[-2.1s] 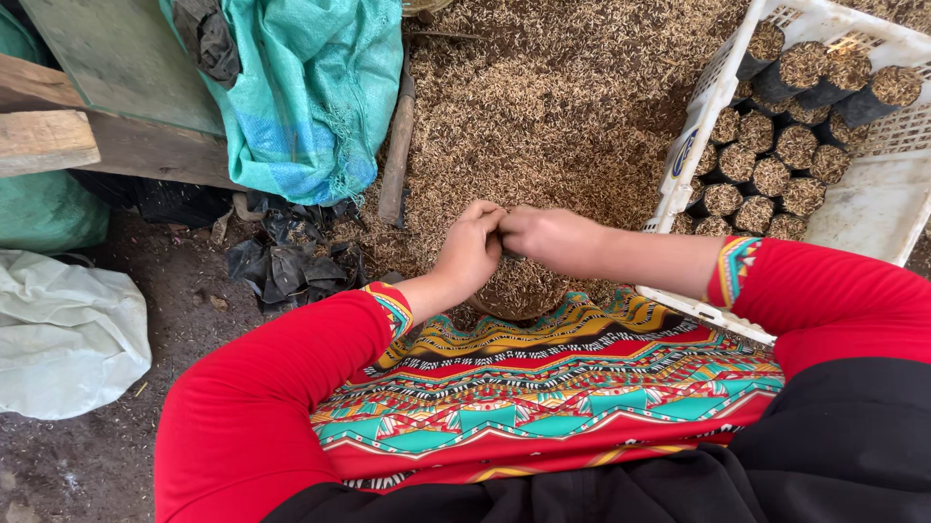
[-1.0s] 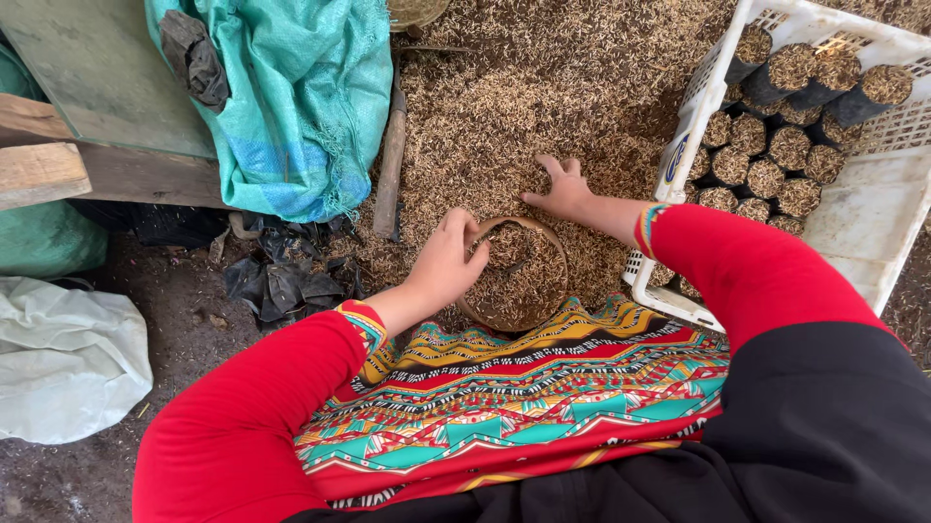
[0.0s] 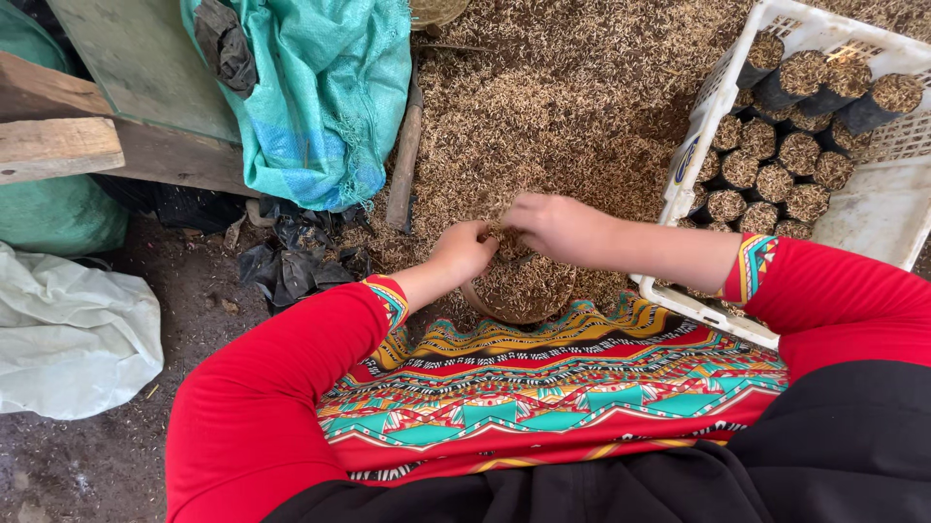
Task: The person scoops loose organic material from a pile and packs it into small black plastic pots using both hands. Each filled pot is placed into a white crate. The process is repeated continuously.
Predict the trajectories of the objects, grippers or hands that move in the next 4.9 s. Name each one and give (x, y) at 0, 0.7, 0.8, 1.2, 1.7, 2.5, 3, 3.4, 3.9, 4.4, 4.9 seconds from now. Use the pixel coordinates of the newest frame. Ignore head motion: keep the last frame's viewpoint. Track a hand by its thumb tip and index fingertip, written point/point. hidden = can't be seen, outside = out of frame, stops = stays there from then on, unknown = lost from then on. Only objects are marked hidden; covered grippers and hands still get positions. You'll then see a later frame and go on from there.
left hand: (495, 242)/(493, 241) (507, 251)/(506, 273) (509, 253)/(508, 272) (509, 257)/(511, 271) (503, 253)/(497, 264) (499, 275)/(501, 270) (497, 245)/(489, 229) (498, 256)/(492, 269) stops
right hand: (528, 245)/(507, 230) (523, 240)/(498, 223) (528, 252)/(501, 237) (532, 259)/(513, 250) (523, 251)/(513, 244) (553, 218)/(553, 212) (542, 193)/(533, 187) (523, 240)/(507, 229) (537, 271)/(514, 265) (539, 256)/(508, 250) (536, 259)/(515, 253)

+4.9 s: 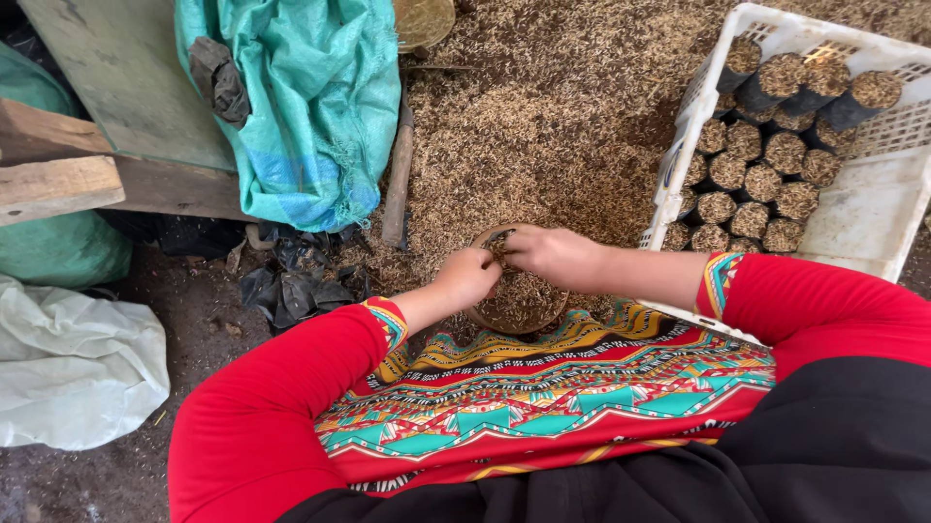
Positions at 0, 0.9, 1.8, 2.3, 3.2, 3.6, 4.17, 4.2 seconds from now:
left hand: (498, 268)/(496, 279) (493, 251)/(481, 263) (493, 262)/(491, 276) (485, 257)/(493, 262) (497, 278)/(504, 258) (496, 288)/(500, 278) (489, 291)/(496, 284) (490, 291)/(495, 285)
right hand: (531, 266)/(510, 262) (526, 214)/(515, 209) (524, 253)/(509, 249) (528, 271)/(503, 262) (545, 237)/(532, 227) (558, 292)/(536, 279) (521, 263)/(505, 252) (523, 263)/(504, 253)

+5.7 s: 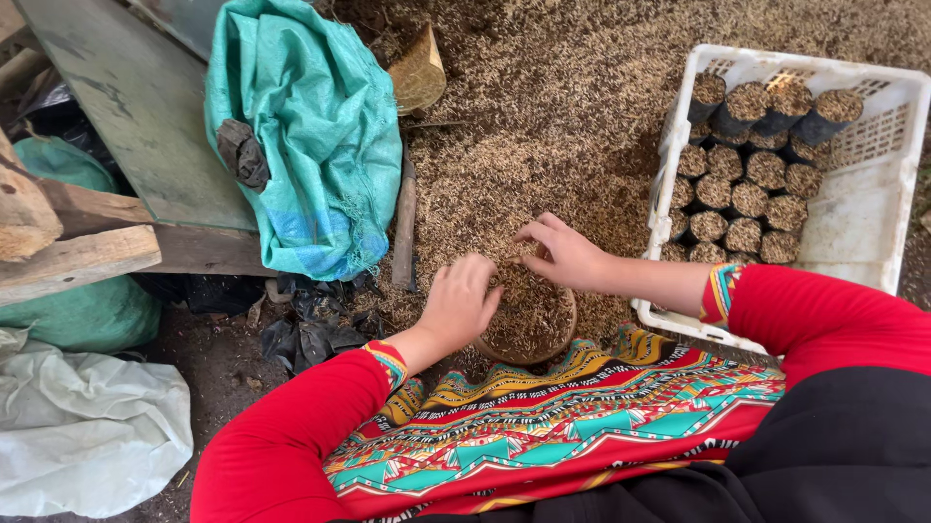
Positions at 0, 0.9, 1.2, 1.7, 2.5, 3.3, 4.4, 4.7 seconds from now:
small black plastic pot: (512, 276) (519, 287) (523, 284) (575, 234) (720, 113) (696, 139) stops
small black plastic pot: hidden hidden hidden hidden hidden hidden (399, 282) (414, 248)
left hand: (499, 294)/(489, 271) (496, 262)/(488, 263) (504, 266)/(497, 257) (511, 253)/(510, 254) (411, 313)/(415, 311) (376, 318)/(374, 327) (384, 295)/(378, 296) (399, 256)/(386, 258)
right hand: (523, 264)/(513, 244) (504, 268)/(508, 253) (512, 269)/(503, 264) (570, 220)/(557, 225) (720, 118)/(705, 130) (730, 124)/(720, 147) unknown

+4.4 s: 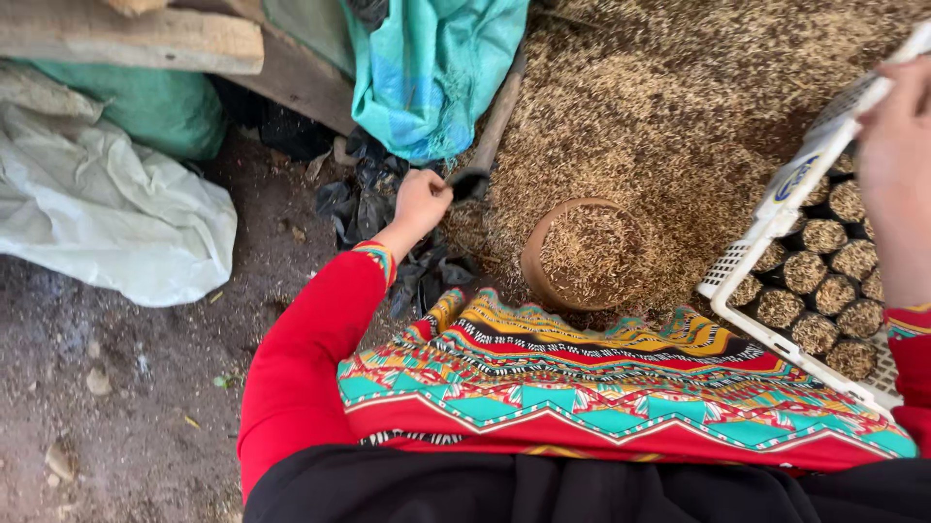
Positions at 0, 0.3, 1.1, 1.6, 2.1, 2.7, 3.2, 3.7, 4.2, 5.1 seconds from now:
small black plastic pot: (467, 186) (498, 152) (542, 164) (515, 185) (582, 207) (582, 229) (581, 217) (583, 232) stops
left hand: (448, 194)/(442, 194) (481, 155)/(468, 154) (517, 181)/(533, 170) (503, 179)/(514, 174) (560, 204)/(576, 191) (574, 233)/(577, 215) (571, 232)/(577, 216) (568, 221)/(581, 216) (565, 220)/(583, 204) (563, 232)/(579, 206)

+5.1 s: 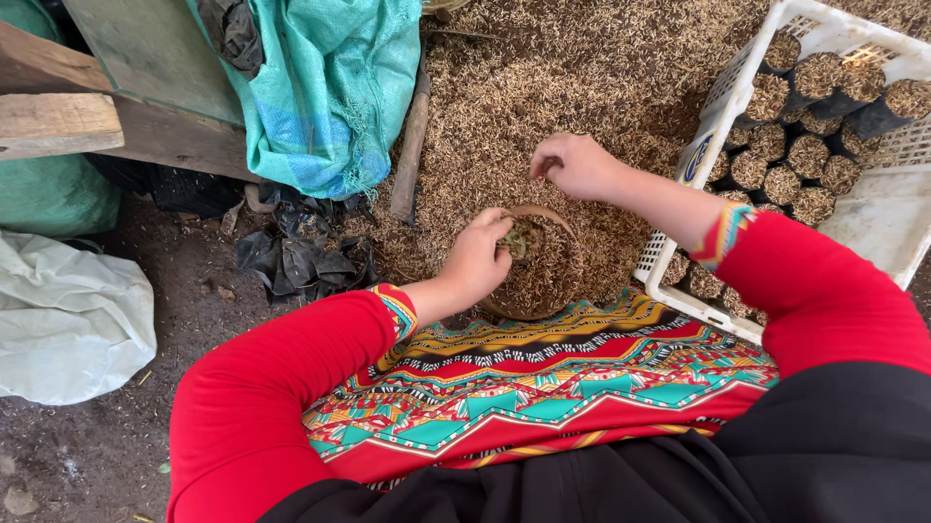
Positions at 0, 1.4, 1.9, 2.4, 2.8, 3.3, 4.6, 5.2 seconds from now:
left hand: (501, 250)/(514, 221) (497, 249)/(511, 219) (505, 256)/(507, 234) (500, 273)/(512, 258) (512, 249)/(493, 243) (503, 244)/(495, 253) (494, 253)/(500, 272) (492, 253)/(494, 271)
right hand: (546, 180)/(532, 178) (539, 270)/(524, 257) (559, 186)/(548, 187) (490, 204)/(500, 184) (530, 189)/(519, 179) (540, 260)/(519, 237) (535, 251)/(502, 236) (534, 267)/(517, 256)

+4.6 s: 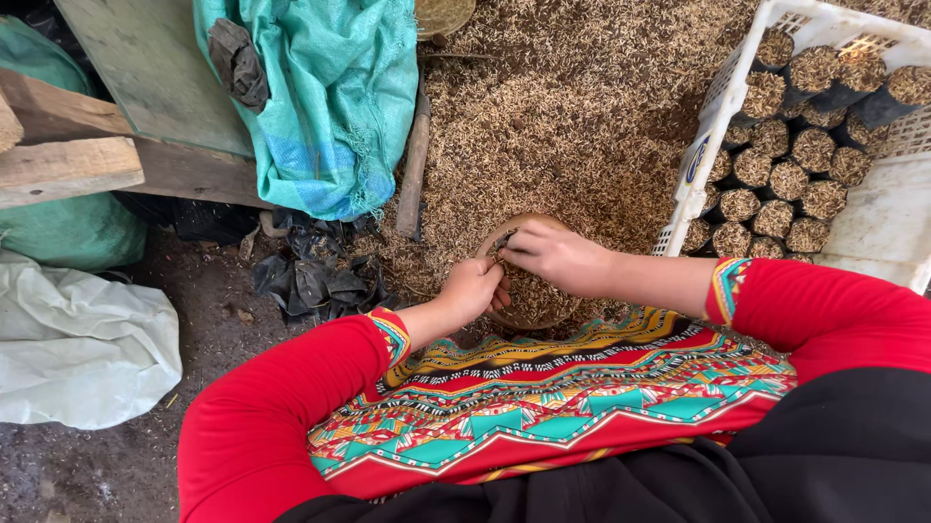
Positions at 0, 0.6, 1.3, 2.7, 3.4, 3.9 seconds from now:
left hand: (499, 267)/(506, 286) (497, 268)/(500, 286) (501, 296)/(515, 273) (516, 242)/(508, 239) (507, 256)/(511, 269) (502, 255)/(509, 262)
right hand: (538, 264)/(504, 252) (538, 280)/(521, 270) (542, 265)/(519, 254) (517, 215)/(511, 193) (528, 247)/(513, 236) (537, 265)/(517, 257)

